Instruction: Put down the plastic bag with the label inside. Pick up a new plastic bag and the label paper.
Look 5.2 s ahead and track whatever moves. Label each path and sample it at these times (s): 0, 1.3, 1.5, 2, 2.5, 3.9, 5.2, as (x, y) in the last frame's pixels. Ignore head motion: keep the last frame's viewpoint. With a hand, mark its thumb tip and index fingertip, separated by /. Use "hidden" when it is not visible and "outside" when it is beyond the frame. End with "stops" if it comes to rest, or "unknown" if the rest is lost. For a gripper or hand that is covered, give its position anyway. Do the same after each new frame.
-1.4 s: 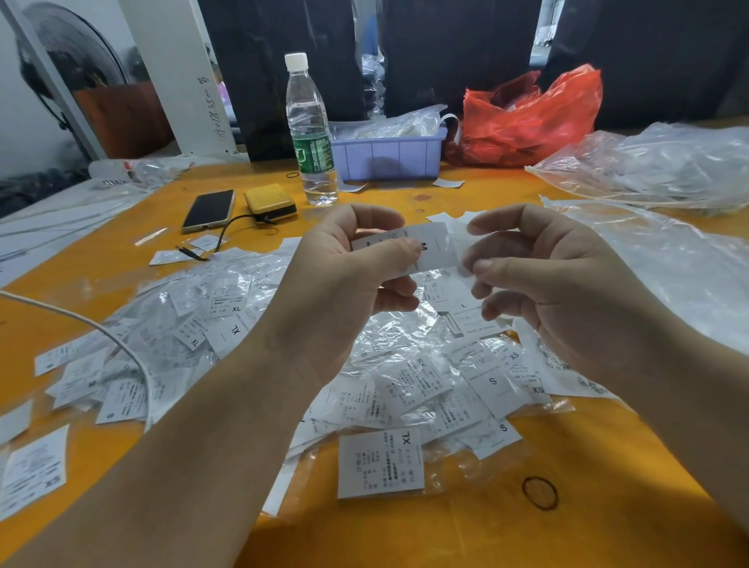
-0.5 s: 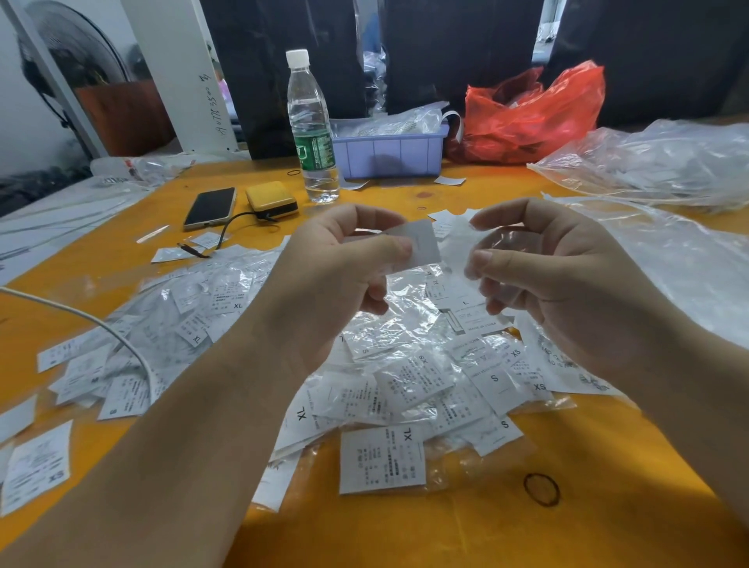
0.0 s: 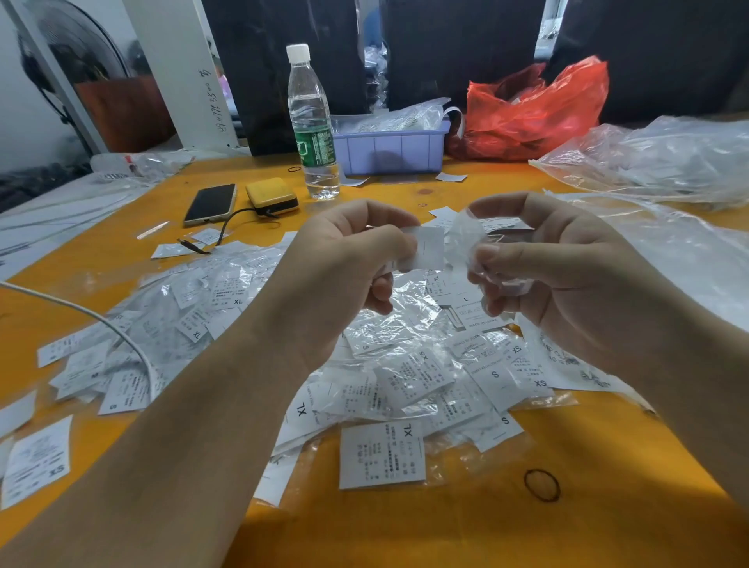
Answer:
white paper label, size M: (419, 248) (403, 230) (404, 231) (412, 246) (433, 266) (409, 276) (410, 227)
small clear plastic bag: (485, 251) (478, 246) (476, 247) (481, 242) (490, 252) (462, 255) (494, 250)
left hand: (414, 254)/(426, 236) (401, 227)/(401, 211) (404, 228)/(404, 212) (421, 241)/(421, 223) (444, 273)/(446, 247) (445, 245)/(439, 270) (434, 231)/(427, 210)
right hand: (479, 260)/(460, 212) (453, 285)/(454, 219) (468, 275)/(455, 218) (465, 264)/(463, 216) (465, 264)/(465, 217) (461, 273)/(458, 287) (476, 253)/(459, 264)

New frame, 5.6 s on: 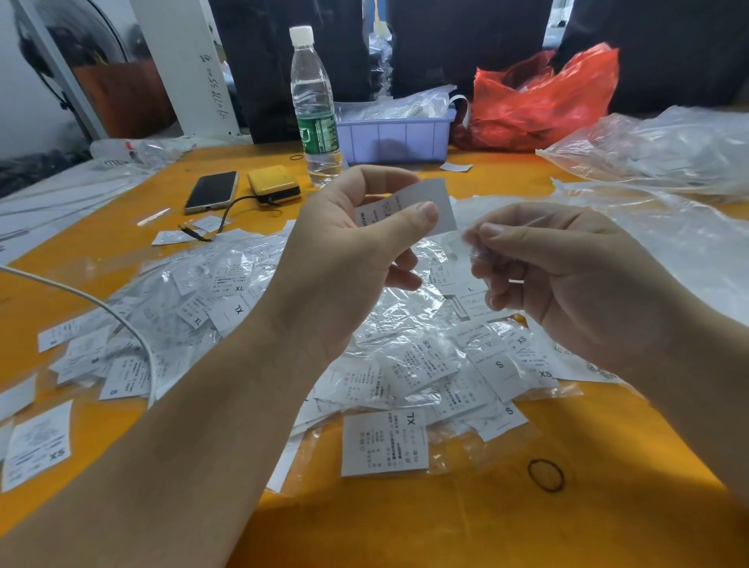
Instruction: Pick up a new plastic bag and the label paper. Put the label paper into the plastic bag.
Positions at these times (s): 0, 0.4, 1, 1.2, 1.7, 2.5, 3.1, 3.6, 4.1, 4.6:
white paper label, size M: (410, 207) (412, 219) (438, 239) (439, 243) (432, 240) (448, 235) (458, 232) (477, 242) (485, 250) (463, 261)
small clear plastic bag: (503, 237) (499, 236) (496, 234) (493, 235) (488, 237) (483, 233) (472, 232) (480, 242) (485, 250) (465, 261)
left hand: (438, 214)/(425, 189) (436, 223)/(427, 198) (447, 243)/(448, 233) (449, 250)/(451, 241) (455, 244)/(455, 233) (427, 234)/(434, 228) (416, 220)/(429, 231) (421, 226)/(428, 249) (436, 209)/(451, 252) (458, 242)/(450, 256)
right hand: (485, 241)/(462, 250) (479, 245)/(460, 249) (480, 240)/(464, 249) (480, 238)/(468, 253) (474, 252)/(463, 263) (475, 243)/(440, 250) (482, 238)/(463, 241) (462, 247)/(471, 251) (474, 256)/(455, 247) (458, 259)/(445, 267)

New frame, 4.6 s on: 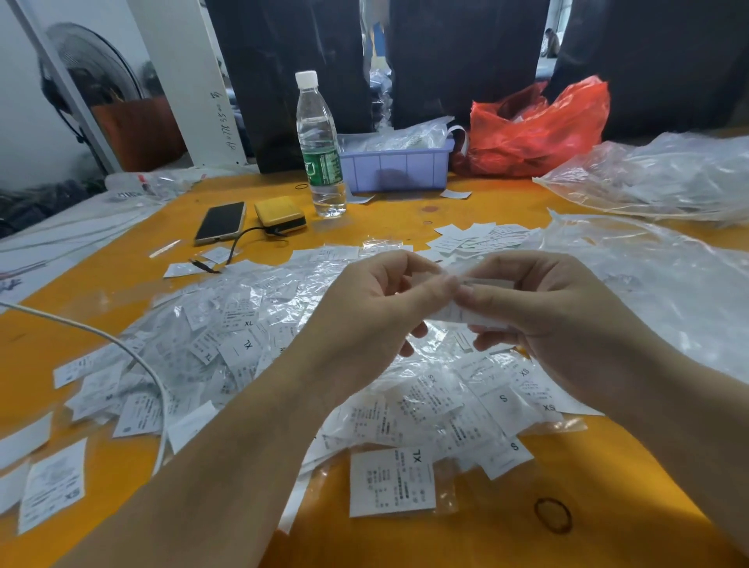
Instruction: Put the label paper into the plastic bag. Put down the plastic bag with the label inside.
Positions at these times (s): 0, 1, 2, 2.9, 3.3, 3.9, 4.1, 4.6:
white paper label, size XS: hidden hidden hidden hidden (481, 325) (465, 340) (471, 347) (485, 354)
left hand: (458, 282)/(451, 294) (436, 314)/(448, 286) (462, 321)/(457, 320) (476, 350)/(471, 323) (476, 336)/(472, 318) (465, 317)/(474, 327) (486, 325)/(484, 337) (488, 331)/(482, 355)
right hand: (458, 301)/(447, 305) (467, 317)/(453, 290) (468, 317)/(461, 271) (508, 330)/(512, 328) (498, 295)/(492, 314) (540, 287)/(504, 289) (571, 297)/(510, 293) (618, 320)/(608, 332)

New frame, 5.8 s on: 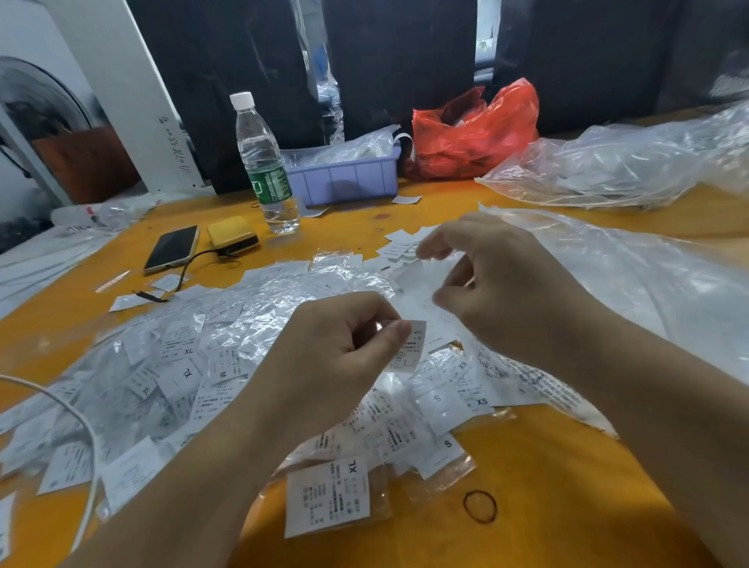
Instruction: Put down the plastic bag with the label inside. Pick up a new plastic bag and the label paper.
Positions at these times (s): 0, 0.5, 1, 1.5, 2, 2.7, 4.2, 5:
white paper label, size XS: (406, 345) (362, 329) (374, 323) (344, 300) (358, 303) (356, 300) (372, 355) (398, 292)
small clear plastic bag: (428, 281) (390, 273) (401, 292) (398, 302) (410, 278) (416, 275) (387, 311) (394, 293)
left hand: (407, 322)/(406, 343) (349, 280)/(347, 308) (365, 281)/(382, 274) (347, 308)/(359, 259) (363, 312)/(386, 296) (362, 315)/(375, 274) (394, 342)/(387, 277) (371, 296)/(366, 297)
right hand: (446, 285)/(414, 253) (414, 298)/(403, 251) (399, 325)/(386, 269) (407, 337)/(376, 273) (407, 290)/(396, 287) (401, 278)/(397, 256) (382, 334)/(369, 279) (382, 327)/(376, 266)

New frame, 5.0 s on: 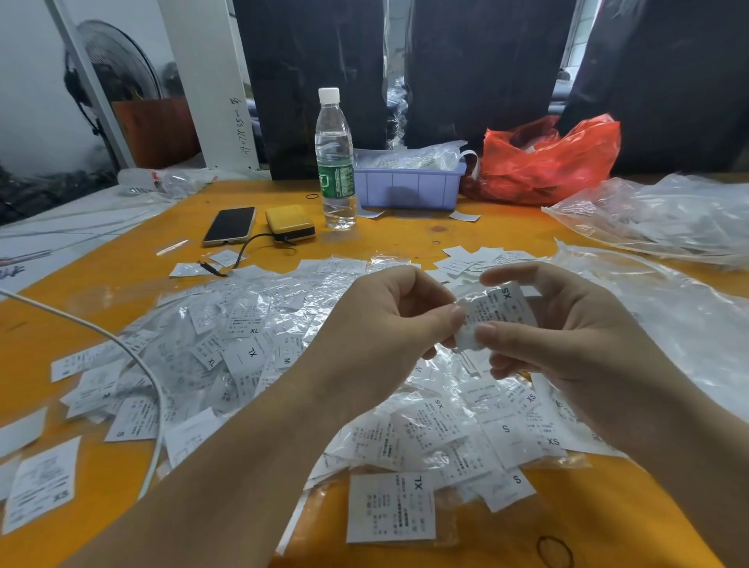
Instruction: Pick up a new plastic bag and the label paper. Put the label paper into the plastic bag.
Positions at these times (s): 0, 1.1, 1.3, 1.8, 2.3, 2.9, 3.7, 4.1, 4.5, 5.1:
white paper label, size XS: (494, 314) (381, 325) hidden hidden hidden hidden hidden hidden hidden hidden
small clear plastic bag: (489, 314) (388, 325) hidden hidden hidden hidden hidden hidden hidden hidden
white paper label, size L: hidden hidden hidden (502, 358) (470, 327) (493, 330) (497, 349) (472, 338) (480, 354) hidden
small clear plastic bag: hidden hidden hidden hidden hidden hidden (553, 285) (499, 292) (491, 292) (477, 269)
left hand: (460, 312)/(455, 313) (373, 323)/(370, 283) (397, 324)/(398, 290) (431, 335)/(437, 320) (489, 300)/(462, 346) (476, 336)/(483, 371) (476, 346)/(462, 377) (455, 333)/(495, 306) (504, 311)/(503, 343) (474, 296)/(474, 330)
right hand: (479, 347)/(470, 283) (484, 359)/(475, 338) (480, 364)/(472, 342) (490, 356)/(478, 340) (463, 352)/(456, 336) (609, 341)/(562, 329) (582, 286)/(541, 257) (526, 297)/(503, 283) (516, 297)/(486, 287) (494, 309)/(505, 252)

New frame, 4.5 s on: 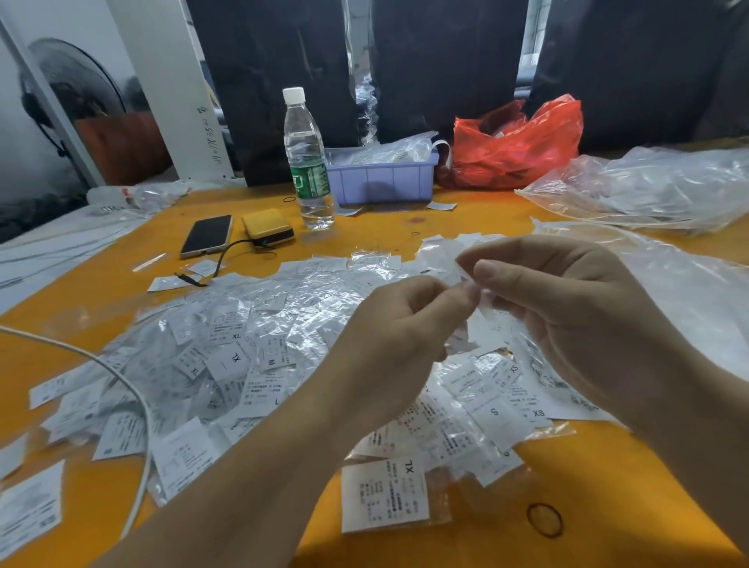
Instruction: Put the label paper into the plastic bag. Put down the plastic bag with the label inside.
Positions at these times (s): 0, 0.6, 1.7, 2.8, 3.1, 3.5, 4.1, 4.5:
white paper label, size L: (458, 334) hidden (455, 306) (435, 303) (435, 299) (436, 302) (436, 308) (440, 308)
small clear plastic bag: (462, 272) (448, 251) (504, 238) (494, 243) (493, 249) stops
left hand: (475, 288)/(479, 321) (448, 278)/(450, 311) (478, 309)/(462, 249) (430, 294)/(442, 305) (430, 293)/(441, 299) (429, 280)/(451, 299) (432, 281)/(451, 304) (435, 282)/(454, 298)
right hand: (484, 274)/(457, 268) (466, 288)/(474, 232) (487, 258)/(485, 282) (481, 267)/(478, 284) (470, 283)/(467, 292) (474, 281)/(474, 294) (469, 275)/(473, 302) (470, 277)/(472, 304)

